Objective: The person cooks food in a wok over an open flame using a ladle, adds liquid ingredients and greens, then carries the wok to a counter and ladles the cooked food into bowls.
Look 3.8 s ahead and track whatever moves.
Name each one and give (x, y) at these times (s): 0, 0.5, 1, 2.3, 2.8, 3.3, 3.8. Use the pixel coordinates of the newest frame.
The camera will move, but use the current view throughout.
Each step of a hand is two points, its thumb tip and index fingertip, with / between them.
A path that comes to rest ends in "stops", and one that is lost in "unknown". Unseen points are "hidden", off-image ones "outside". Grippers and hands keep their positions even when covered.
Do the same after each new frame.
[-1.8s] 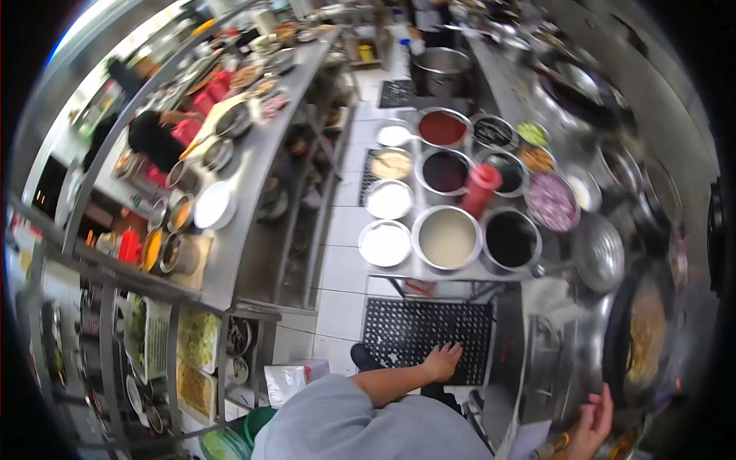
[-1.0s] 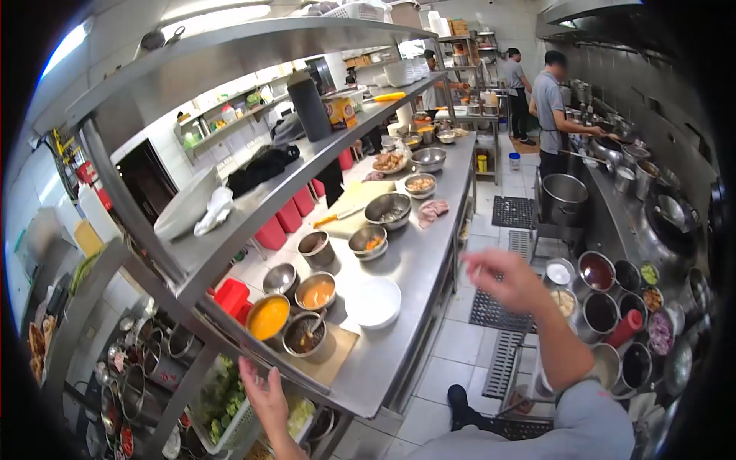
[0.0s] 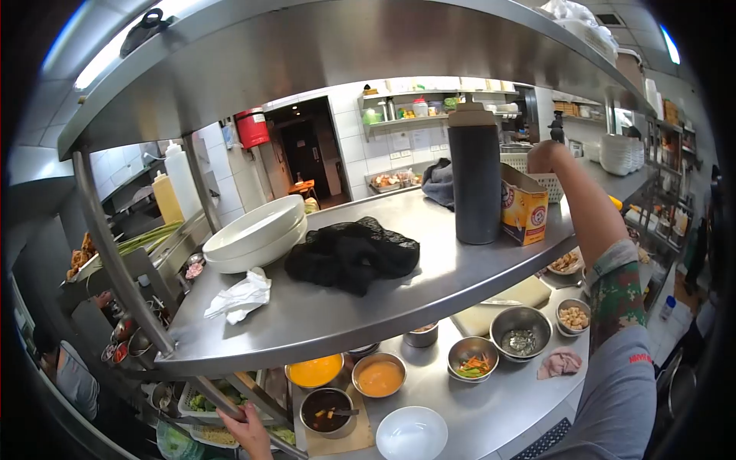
handful of green scallions: hidden hidden (540, 169) outside hidden hidden hidden
left hand: (245, 405)/(219, 399) (246, 401)/(224, 401) (240, 403)/(216, 397) outside/(239, 441) unknown
right hand: (533, 177)/(536, 170) (537, 180)/(535, 181) (540, 164)/(533, 158) outside unknown

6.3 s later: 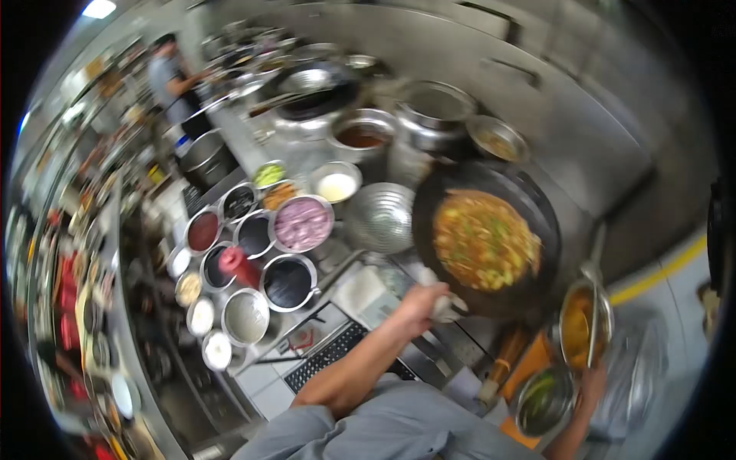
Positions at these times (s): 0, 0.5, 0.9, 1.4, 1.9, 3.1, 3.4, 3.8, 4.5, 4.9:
black wok: (486, 239) (378, 341) (264, 417) (174, 456) outside (188, 456) stops
metal ladle with wooden handle: (595, 316) (496, 333) (287, 325) (104, 267) (117, 381) (121, 379) (129, 396) (160, 424) (162, 422) (157, 416)
white folded cloth: (439, 301) (359, 405) outside outside outside outside outside outside outside outside

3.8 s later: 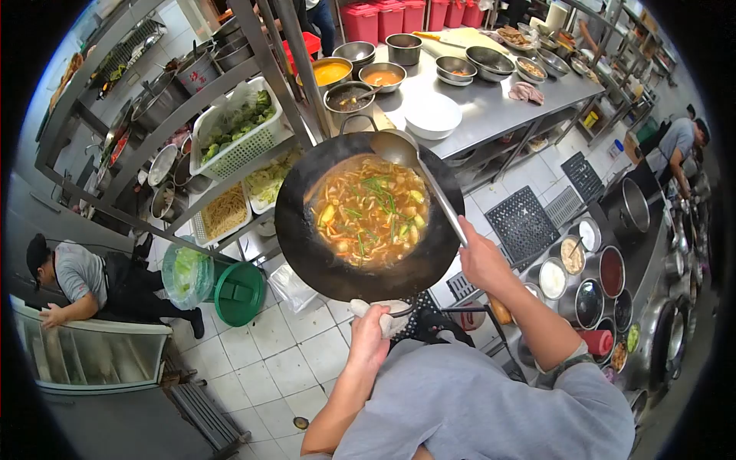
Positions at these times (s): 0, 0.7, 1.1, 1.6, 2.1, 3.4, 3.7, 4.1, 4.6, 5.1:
black wok: (369, 216) (372, 214) (374, 213) (373, 215) (370, 211) (399, 197) stops
metal ladle with wooden handle: (443, 205) (447, 210) (463, 210) (457, 242) (438, 260) (516, 121) (515, 98) (490, 130) (491, 133) (472, 170)
white folded cloth: (382, 315) (388, 314) (389, 314) (386, 313) (390, 310) (425, 292) stops
left hand: (384, 308)/(394, 303) (388, 306)/(389, 299) (390, 306)/(388, 300) (390, 308)/(389, 302) (392, 305)/(391, 297) (426, 287)/(427, 278) (425, 286)/(430, 279) (424, 288)/(424, 279) stops
right hand: (463, 251)/(465, 218) (477, 255)/(470, 224) (500, 261)/(492, 227) (502, 294)/(491, 259) (470, 285)/(455, 270) (546, 131)/(536, 128) (543, 109)/(534, 104) (507, 152)/(499, 139) (516, 175)/(510, 144) (508, 214)/(495, 184)

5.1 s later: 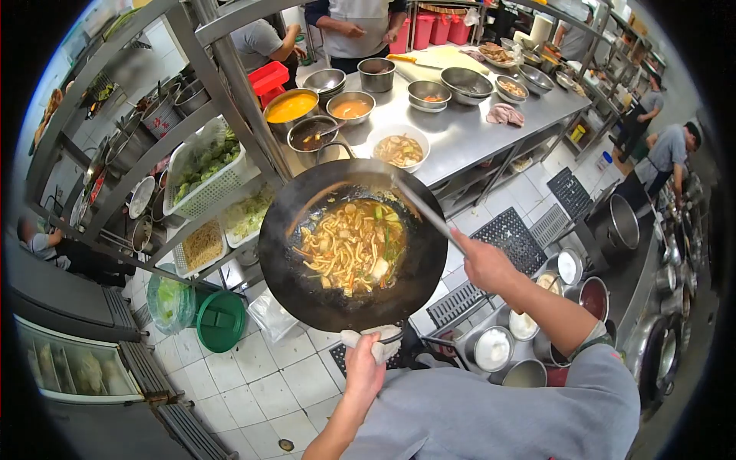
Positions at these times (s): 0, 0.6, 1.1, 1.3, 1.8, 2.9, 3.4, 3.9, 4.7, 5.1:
metal ladle with wooden handle: (431, 216) (424, 255) (408, 308) (414, 297) (450, 222) (436, 203) (423, 251) (417, 299) (465, 200) (456, 166)
white folded cloth: (375, 342) (371, 342) (366, 343) stops
left hand: (376, 335)/(377, 326) (372, 336)/(374, 329) (369, 337)/(371, 331) (362, 338)/(366, 332) (364, 337)/(373, 331) (364, 341)/(364, 332) (358, 339)/(365, 332) (362, 338)/(364, 329) stops
right hand: (471, 261)/(456, 230) (464, 290)/(451, 259) (449, 328)/(430, 312) (456, 334)/(441, 312) (486, 243)/(474, 231) (467, 244)/(456, 214) (461, 288)/(442, 254) (444, 322)/(427, 306) (498, 215)/(480, 202) (468, 192)/(461, 177)

